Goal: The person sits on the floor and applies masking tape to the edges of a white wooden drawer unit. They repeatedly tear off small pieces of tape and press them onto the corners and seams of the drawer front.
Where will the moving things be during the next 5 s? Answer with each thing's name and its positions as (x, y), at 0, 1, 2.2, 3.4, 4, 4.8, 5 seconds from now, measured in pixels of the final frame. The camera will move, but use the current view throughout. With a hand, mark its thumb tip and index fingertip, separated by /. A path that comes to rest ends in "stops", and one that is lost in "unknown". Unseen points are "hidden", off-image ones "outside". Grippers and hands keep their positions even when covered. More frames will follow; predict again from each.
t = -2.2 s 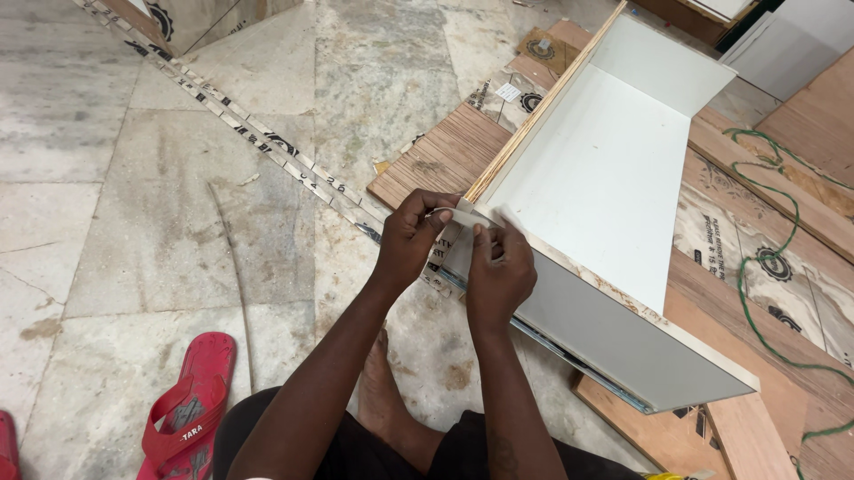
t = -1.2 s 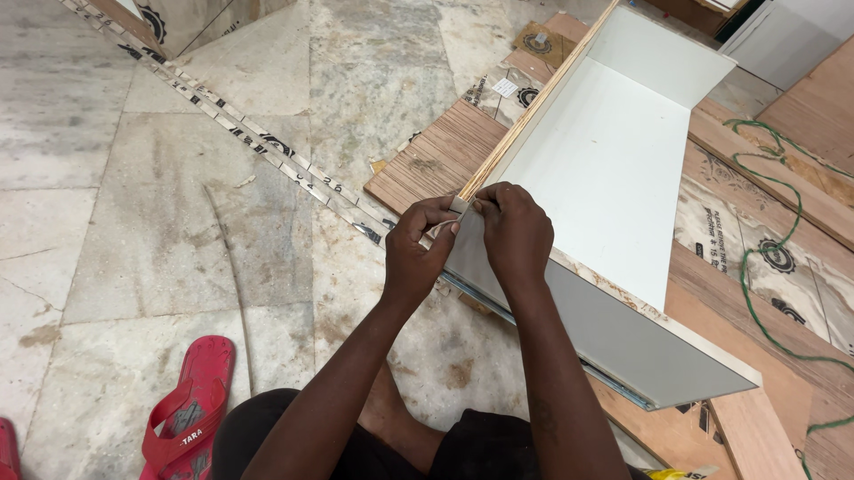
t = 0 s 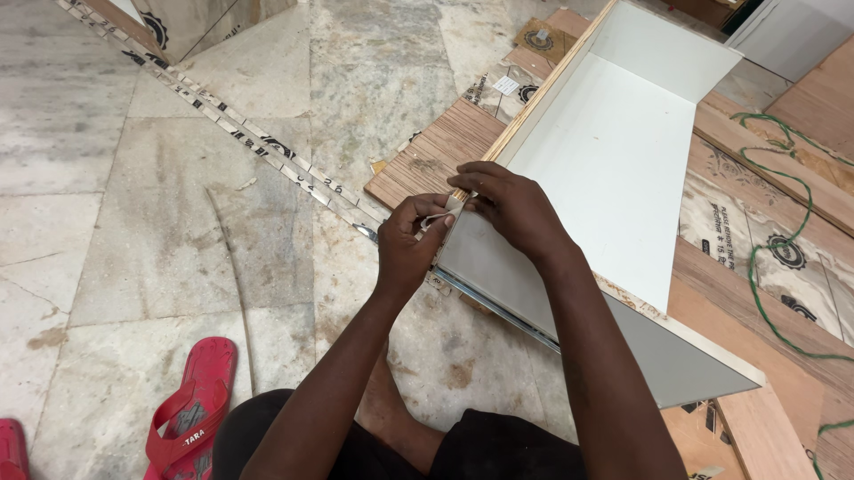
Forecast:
left hand: (449, 217)/(444, 214) (438, 203)/(438, 198) (438, 196)/(441, 193) (443, 216)/(443, 203) (433, 201)/(433, 200) stops
right hand: (467, 209)/(451, 181) (464, 205)/(452, 180) (461, 209)/(475, 171) (469, 200)/(481, 188) (470, 222)/(479, 215) (461, 222)/(484, 214) (460, 217)/(471, 208)

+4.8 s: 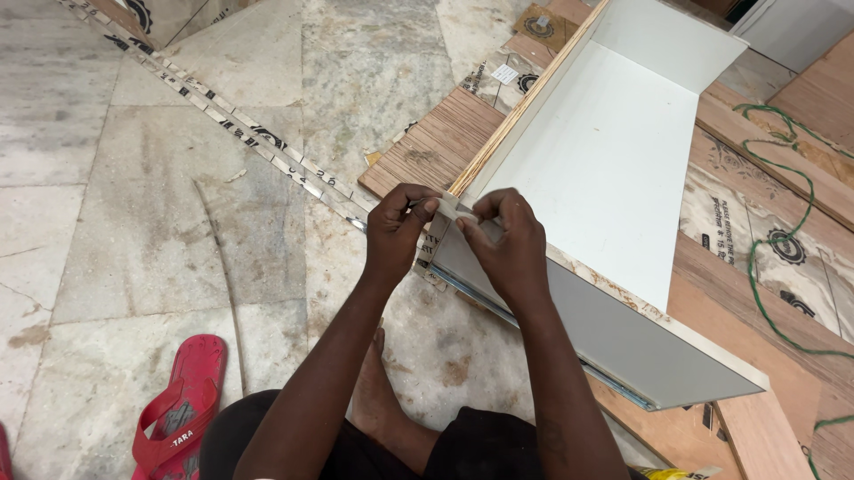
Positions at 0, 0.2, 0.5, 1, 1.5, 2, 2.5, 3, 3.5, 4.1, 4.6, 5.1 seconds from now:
left hand: (433, 202)/(437, 196) (431, 201)/(435, 196) (430, 197)/(435, 194) (430, 196)/(435, 195) (432, 193)/(437, 193) (435, 192)/(440, 191) (435, 194)/(441, 190) (438, 194)/(438, 188) (438, 192)/(447, 180) (448, 176)/(453, 170) (452, 215)/(440, 178) (459, 205)/(444, 165)
right hand: (459, 223)/(483, 215) (458, 218)/(469, 208) (462, 216)/(472, 213) (461, 218)/(472, 215) (461, 211)/(473, 207) (465, 205)/(475, 204) (465, 207)/(472, 200) (465, 202)/(479, 197) (476, 194)/(480, 187) stops

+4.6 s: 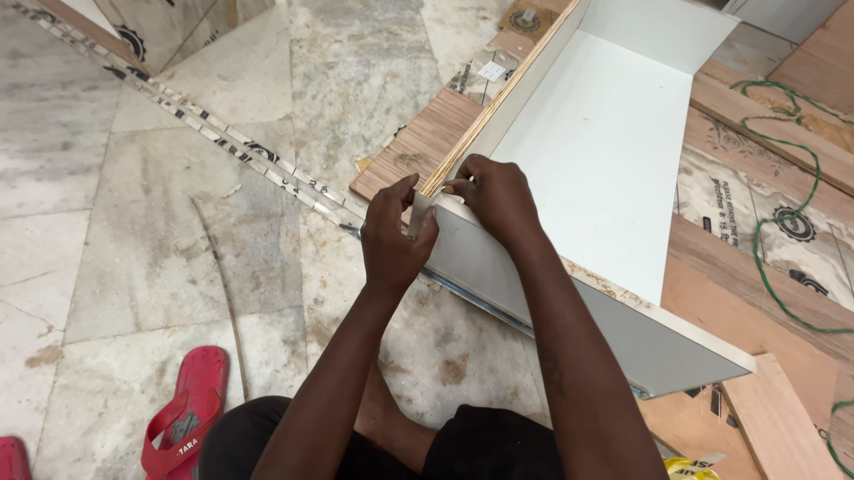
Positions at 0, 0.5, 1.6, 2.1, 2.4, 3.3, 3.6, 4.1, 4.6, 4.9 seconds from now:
left hand: (429, 212)/(413, 177) (435, 203)/(416, 164) (437, 199)/(414, 168) (447, 196)/(408, 163) (425, 212)/(397, 177) (416, 209)/(420, 197) (416, 204)/(420, 197) (421, 203)/(420, 197) (414, 202)/(413, 195) (383, 271)/(378, 267)
right hand: (448, 186)/(462, 190) (450, 185)/(461, 188) (454, 181)/(466, 187) (458, 179)/(468, 185) (456, 176)/(464, 184) (437, 205)/(458, 203) (438, 208)/(458, 205) (432, 213)/(458, 206) (442, 199)/(457, 199) (462, 222)/(468, 225)

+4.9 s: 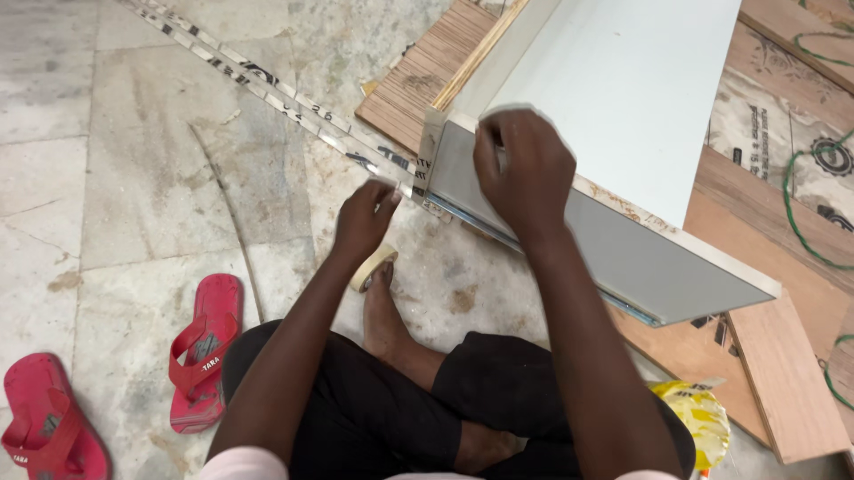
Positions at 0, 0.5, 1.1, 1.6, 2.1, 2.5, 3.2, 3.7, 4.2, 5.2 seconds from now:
roll of masking tape: (374, 267) (365, 273) (364, 295) (370, 304) (359, 289) (357, 288) (352, 286) stops
left hand: (398, 193)/(393, 191) (382, 251)/(373, 262) (385, 266)/(395, 268) (397, 280)/(403, 276) (371, 283)/(378, 272) (376, 295)/(380, 269) stops
right hand: (485, 132)/(492, 136) (437, 300)/(440, 317) (427, 315)/(435, 316) (424, 303)/(425, 298) (409, 288)/(415, 276) (399, 283)/(403, 269) (399, 284)/(402, 275) (398, 282)/(402, 275) (407, 276)/(404, 268) (405, 272)/(406, 266)

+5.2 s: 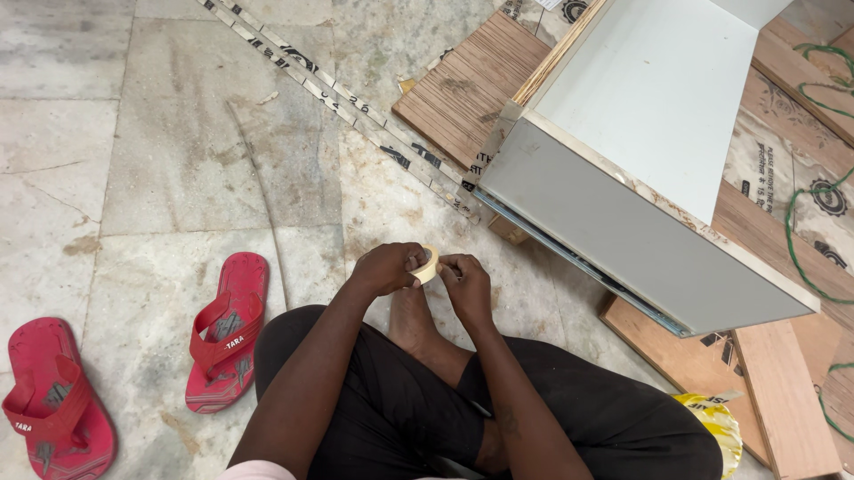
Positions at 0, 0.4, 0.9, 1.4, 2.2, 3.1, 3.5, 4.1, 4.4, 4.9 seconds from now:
short strip of masking tape: hidden hidden hidden hidden (448, 276) (458, 274) (482, 273) (525, 261) (491, 215) (499, 159)
left hand: (417, 288)/(421, 262) (417, 287)/(419, 264) (419, 286)/(420, 264) (414, 288)/(422, 264) (424, 277)/(421, 277) (431, 266)/(435, 265) (423, 258)/(419, 262) (468, 279)/(445, 239) (485, 218)/(475, 197) (480, 152)/(480, 146)
right hand: (443, 266)/(444, 260) (437, 267)/(444, 265) (442, 270)/(447, 260) (436, 275)/(440, 276) (458, 271)/(465, 275) (475, 267)/(482, 275) (511, 272)/(515, 279) (524, 273)/(538, 266) (498, 236)/(512, 225) (515, 169)/(526, 175)

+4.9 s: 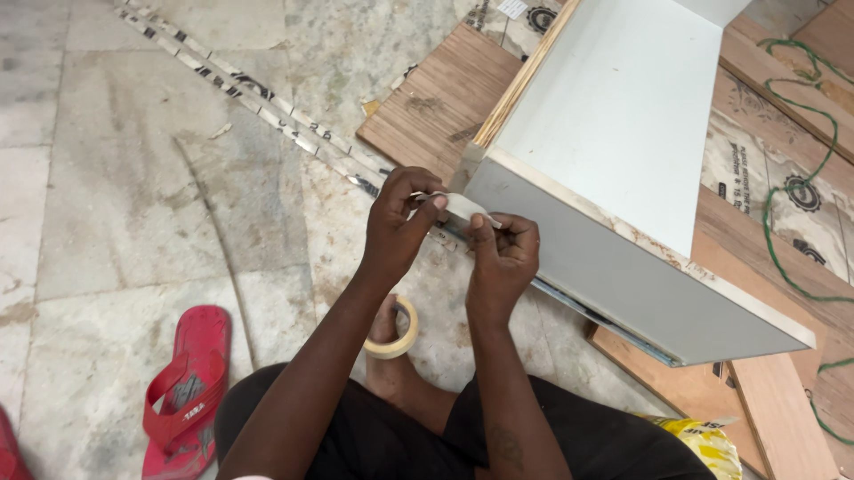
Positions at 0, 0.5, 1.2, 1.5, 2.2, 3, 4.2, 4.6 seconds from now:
short strip of masking tape: (462, 207) (455, 189) (451, 186) (451, 186) (456, 182) (461, 178) (461, 178) (453, 174)
left hand: (440, 200)/(440, 194) (432, 176)/(432, 171) (431, 174)/(432, 173) (432, 175)/(432, 173) (444, 165)/(453, 164) (450, 168)/(457, 158) (444, 168)/(452, 164) (458, 186)/(452, 159)
right hand: (480, 217)/(493, 221) (467, 200)/(486, 199) (466, 197)/(474, 204) (468, 196)/(475, 207) (466, 194)/(475, 202) (470, 190)/(477, 194) (462, 224)/(470, 182) (453, 221)/(461, 187)

